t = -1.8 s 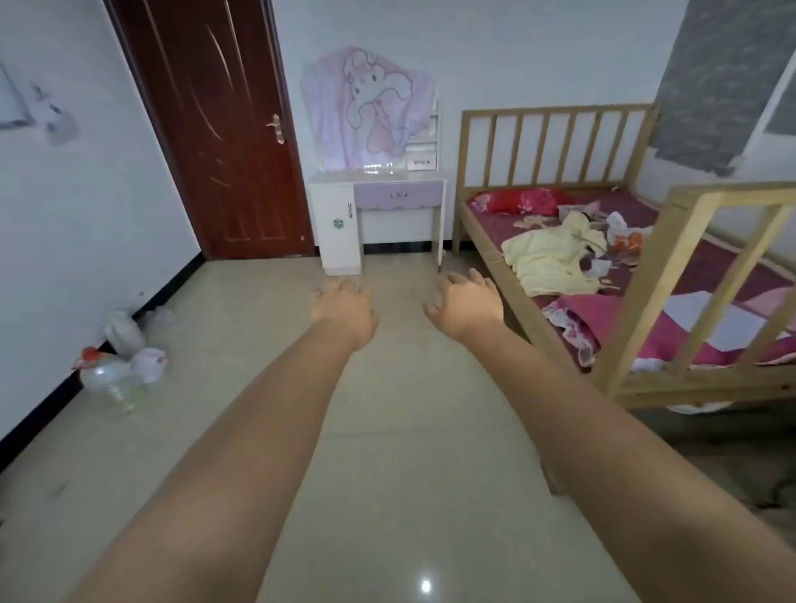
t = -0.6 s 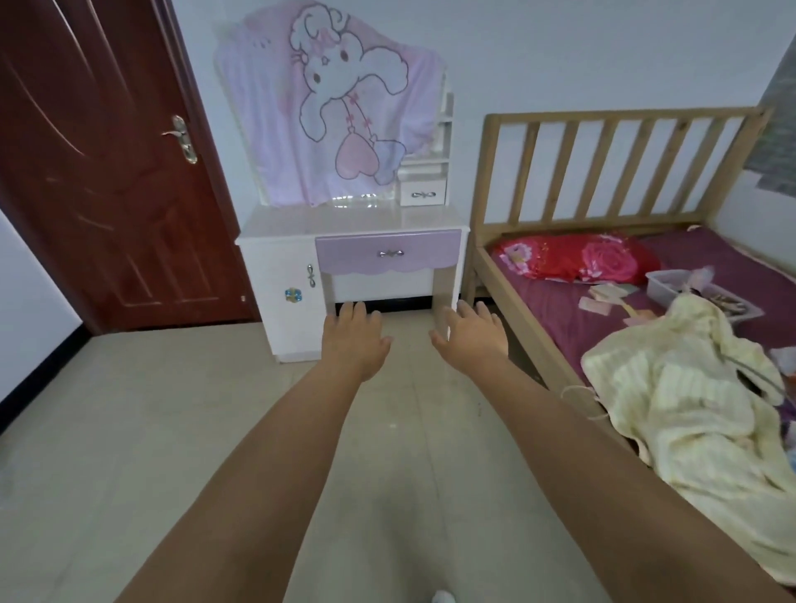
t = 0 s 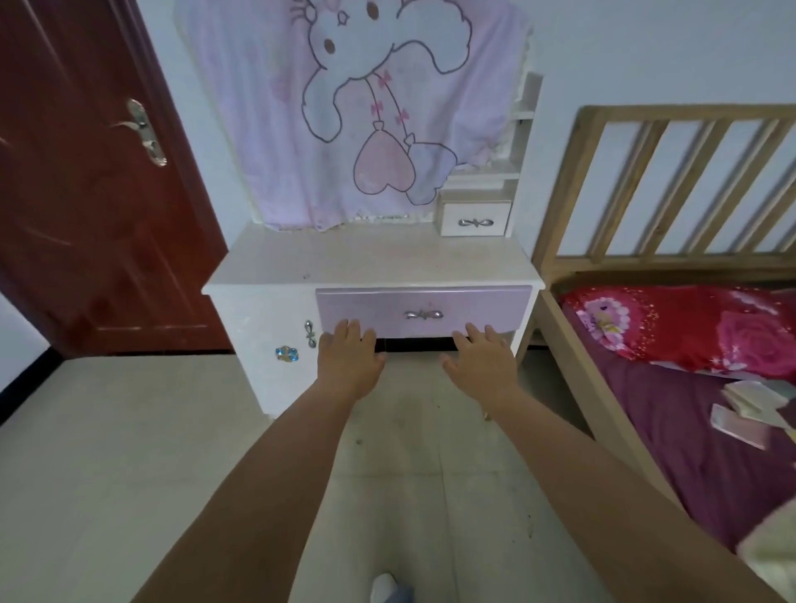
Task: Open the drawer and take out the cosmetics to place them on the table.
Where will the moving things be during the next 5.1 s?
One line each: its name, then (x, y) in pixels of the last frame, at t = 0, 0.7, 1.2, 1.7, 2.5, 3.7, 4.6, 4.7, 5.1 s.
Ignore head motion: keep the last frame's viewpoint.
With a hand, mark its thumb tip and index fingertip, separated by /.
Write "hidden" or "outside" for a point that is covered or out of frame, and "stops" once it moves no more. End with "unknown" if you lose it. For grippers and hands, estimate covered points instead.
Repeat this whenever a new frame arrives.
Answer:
purple-front vanity drawer: (424, 312) (424, 312) (432, 312) (434, 320) (425, 338) (435, 359) stops
tan eyeshadow palette: hidden hidden hidden (358, 297) (358, 297) (354, 324) (235, 279) (237, 278) (229, 274)
white oval bottle with metallic cap: hidden hidden hidden (385, 286) (385, 286) (370, 310) (260, 267) stops
left hand: (380, 347)/(368, 329) (383, 285)/(377, 275) (389, 284)/(376, 293) (361, 330)/(366, 318) (359, 355)/(367, 341) (351, 338)/(353, 321) (243, 293)/(239, 267) (243, 291)/(239, 264) (299, 322)/(304, 319)
right hand: (446, 355)/(455, 331) (427, 309)/(434, 315) (429, 324)/(421, 317) (428, 338)/(426, 329) (442, 354)/(436, 340) (380, 333)/(373, 321) (275, 274)/(251, 267) (277, 271)/(253, 261) (336, 329)/(333, 326)

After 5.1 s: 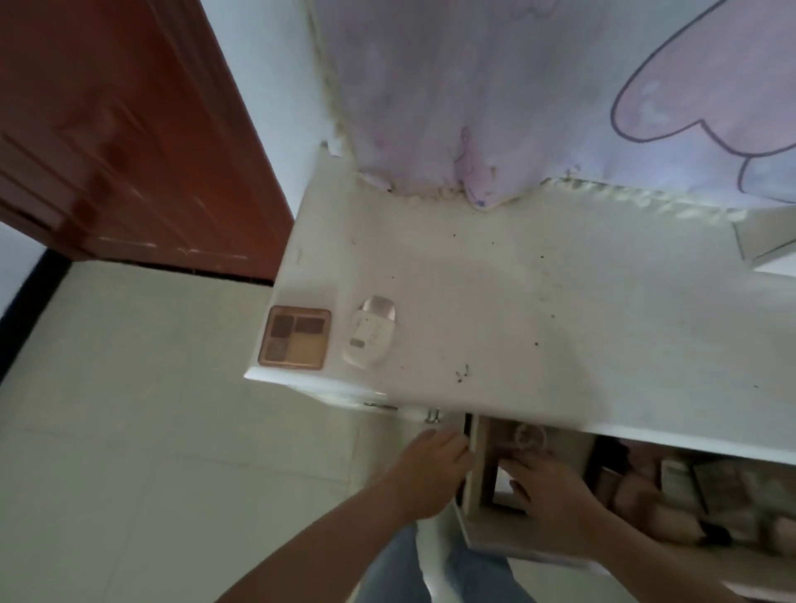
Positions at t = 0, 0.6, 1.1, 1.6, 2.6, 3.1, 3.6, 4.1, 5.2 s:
square gray compact with ring design: hidden hidden (545, 492) (547, 488) (436, 353) (423, 350) stops
rectangular mirrored palette: (507, 487) (511, 490) (613, 507) (648, 471) (494, 356) (500, 362) stops
small round white concealer pot: (530, 438) (530, 438) (530, 438) (530, 438) (530, 438) (530, 438) (546, 454) (565, 474) (563, 369)
dark rectangular foundation bottle: (606, 470) (606, 470) (606, 470) (606, 470) (606, 470) (606, 473) (606, 476) (647, 509) (618, 384)
left hand: (444, 489)/(455, 484) (507, 485)/(497, 482) (544, 495)/(545, 451) (544, 532)/(539, 450) (441, 374)/(446, 319) (472, 408)/(476, 380) (519, 459)/(524, 415) (573, 515)/(566, 460) (573, 383)/(561, 345)
right hand: (511, 499)/(499, 476) (518, 492)/(512, 453) (608, 502)/(600, 472) (630, 464)/(620, 416) (487, 378)/(482, 328) (533, 398)/(539, 380) (585, 474)/(621, 444) (627, 496)/(629, 453) (630, 373)/(616, 376)

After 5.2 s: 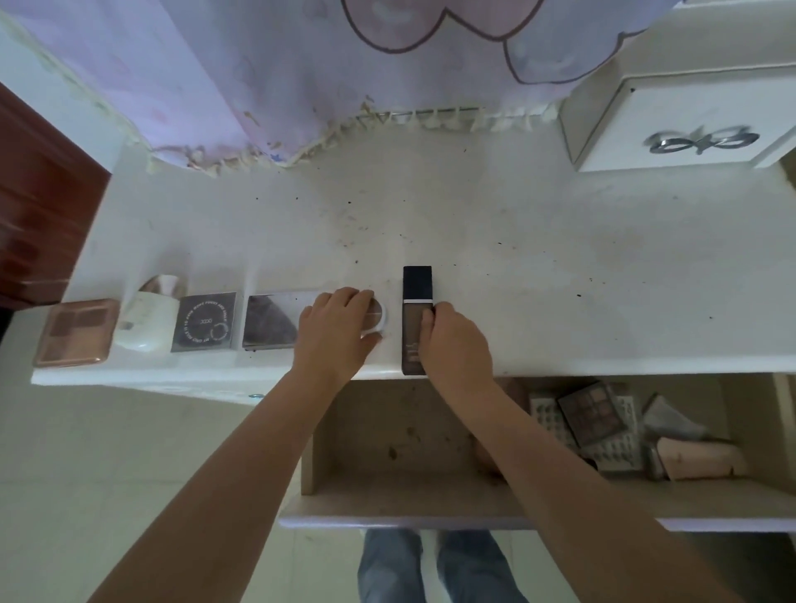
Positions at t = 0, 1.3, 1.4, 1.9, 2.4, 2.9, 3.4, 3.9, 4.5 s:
rounded pink compact: hidden (511, 449) (515, 436) (485, 314) (484, 317) (478, 317) stops
beige foundation bottle with black cap: hidden (573, 466) (590, 449) (558, 320) (533, 307) (524, 314) (532, 311) stops
small pink blush case: (500, 394) (500, 394) (500, 394) (500, 394) (500, 394) (500, 394) (500, 394) (493, 421) (614, 356)
nine-pan eyeshadow palette: (592, 414) (592, 414) (592, 414) (592, 414) (592, 414) (592, 414) (592, 414) (563, 422) (671, 339)
left hand: (383, 329)/(370, 291) (504, 456)/(510, 424) (505, 440)/(508, 401) (478, 299)/(472, 268) (487, 338)/(485, 284) (483, 337)/(479, 282) (512, 434)/(522, 395) (501, 430)/(484, 402) (613, 383)/(602, 345)
right hand: (426, 305)/(429, 312) (577, 470)/(570, 449) (591, 461)/(586, 430) (553, 314)/(560, 296) (531, 287)/(515, 269) (525, 298)/(509, 279) (622, 411)/(609, 401) (562, 440)/(582, 396) (680, 382)/(664, 312)

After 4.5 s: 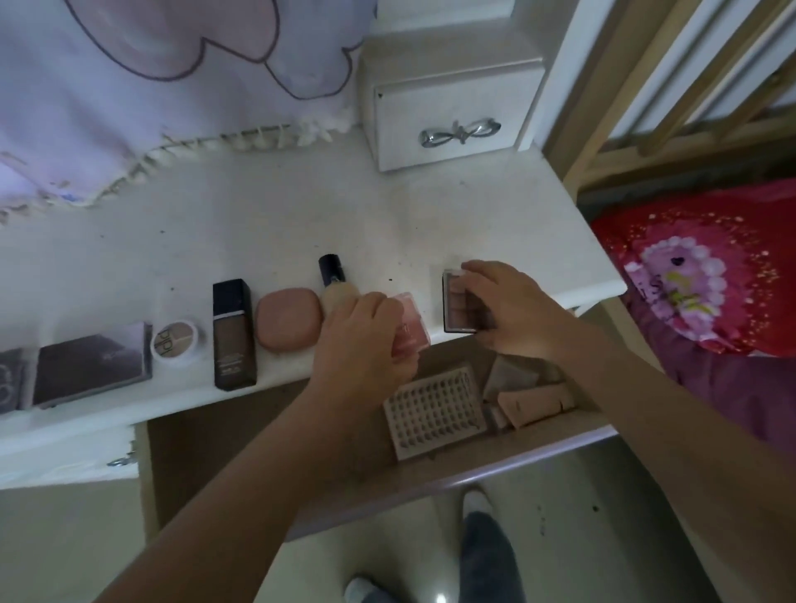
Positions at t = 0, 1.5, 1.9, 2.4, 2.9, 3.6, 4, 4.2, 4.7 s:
small pink blush case: (408, 324) (400, 296) stops
nine-pan eyeshadow palette: (469, 301) (454, 280) stops
false eyelash tray: (435, 412) (505, 380) (592, 254) (548, 264) stops
peach cosmetic tube: (536, 404) (577, 353) (652, 252) (596, 248) (509, 198) (511, 174) (518, 185) stops
clear plastic makeup case: (511, 377) (511, 377) (511, 377) (511, 377) (511, 377) (511, 377) (511, 377) (507, 381) (482, 402)
left hand: (413, 349)/(399, 318) (471, 381)/(456, 374) (549, 228)/(540, 220) (511, 233)/(496, 229) (457, 238)/(435, 218) (438, 252)/(416, 227) (463, 369)/(456, 366) (436, 422)/(415, 396) (437, 423)/(434, 419)
right hand: (476, 336)/(452, 279) (565, 360)/(566, 360) (644, 247)/(629, 241) (593, 238)/(583, 243) (505, 201)/(508, 181) (509, 211)/(497, 220) (526, 291)/(512, 290) (517, 390)/(505, 357) (491, 390)/(488, 363)

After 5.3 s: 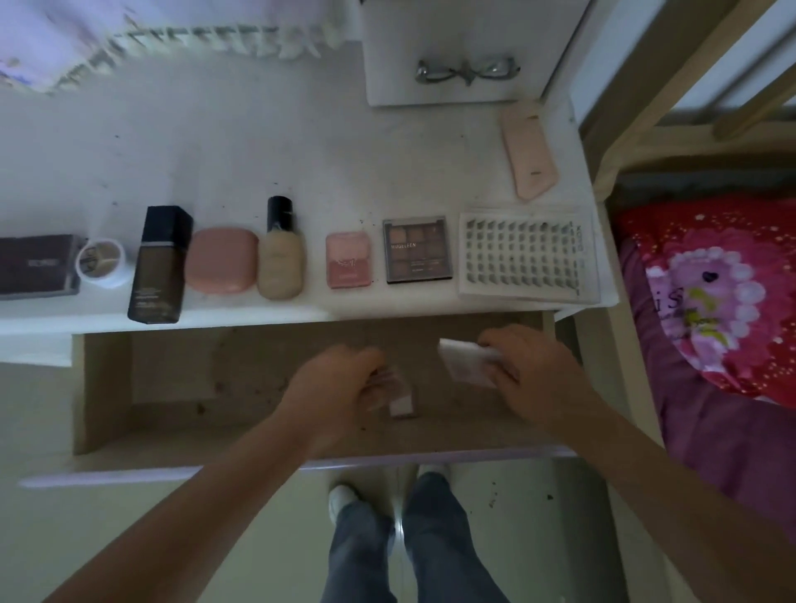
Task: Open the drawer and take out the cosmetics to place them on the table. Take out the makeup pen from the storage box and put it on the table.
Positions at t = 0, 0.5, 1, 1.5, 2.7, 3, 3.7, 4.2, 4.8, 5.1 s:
purple-front vanity drawer: (317, 463) (317, 463) (317, 463) (317, 463) (317, 463) (317, 463) (320, 455) (299, 429) (304, 335) (294, 342)
square mauve blush compact: (383, 387) (393, 167) stops
clear plastic makeup case: (470, 362) (469, 161) stops
tiny square white eyeshadow case: (400, 404) (400, 404) (400, 404) (391, 400) (334, 176) (331, 184) stops
left hand: (385, 379)/(378, 368) (386, 153)/(396, 133) (379, 153)/(373, 138) (314, 419)/(305, 435) (281, 241)/(275, 201) (279, 241)/(278, 206) (252, 461)/(225, 413) (232, 425)/(213, 365) (237, 370)/(213, 290) (253, 329)/(216, 255)
right hand: (488, 366)/(482, 344) (477, 117)/(467, 113) (477, 146)/(470, 127) (387, 397)/(380, 381) (333, 151)/(324, 149) (338, 162)/(332, 159) (413, 482)/(409, 412) (398, 426)/(379, 358) (399, 346)/(404, 262) (386, 353)/(394, 282)

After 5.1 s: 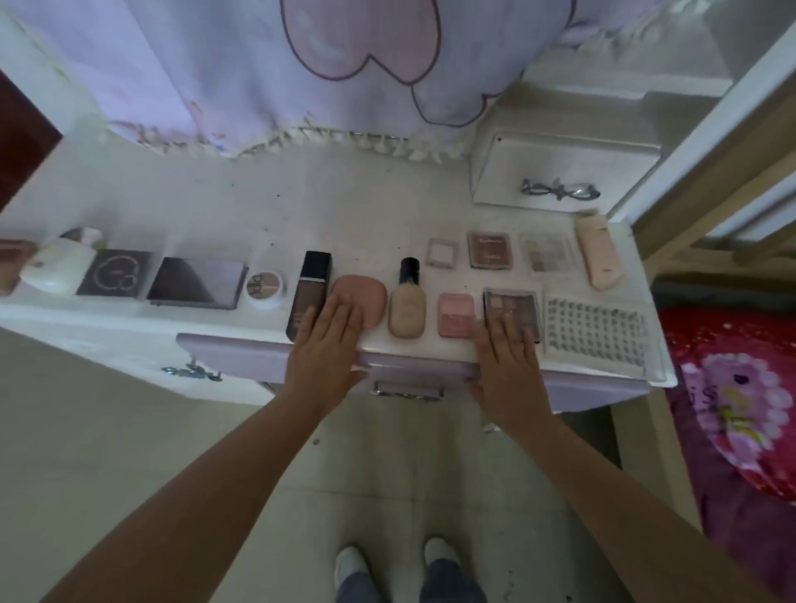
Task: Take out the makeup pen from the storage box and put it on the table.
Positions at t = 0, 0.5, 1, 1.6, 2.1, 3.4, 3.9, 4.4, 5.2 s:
purple-front vanity drawer: (410, 375) (373, 454) hidden hidden hidden hidden hidden hidden hidden
left hand: (369, 361)/(356, 295) (29, 495)/outside unknown
right hand: (473, 400)/(488, 339) (94, 434)/(65, 354) unknown

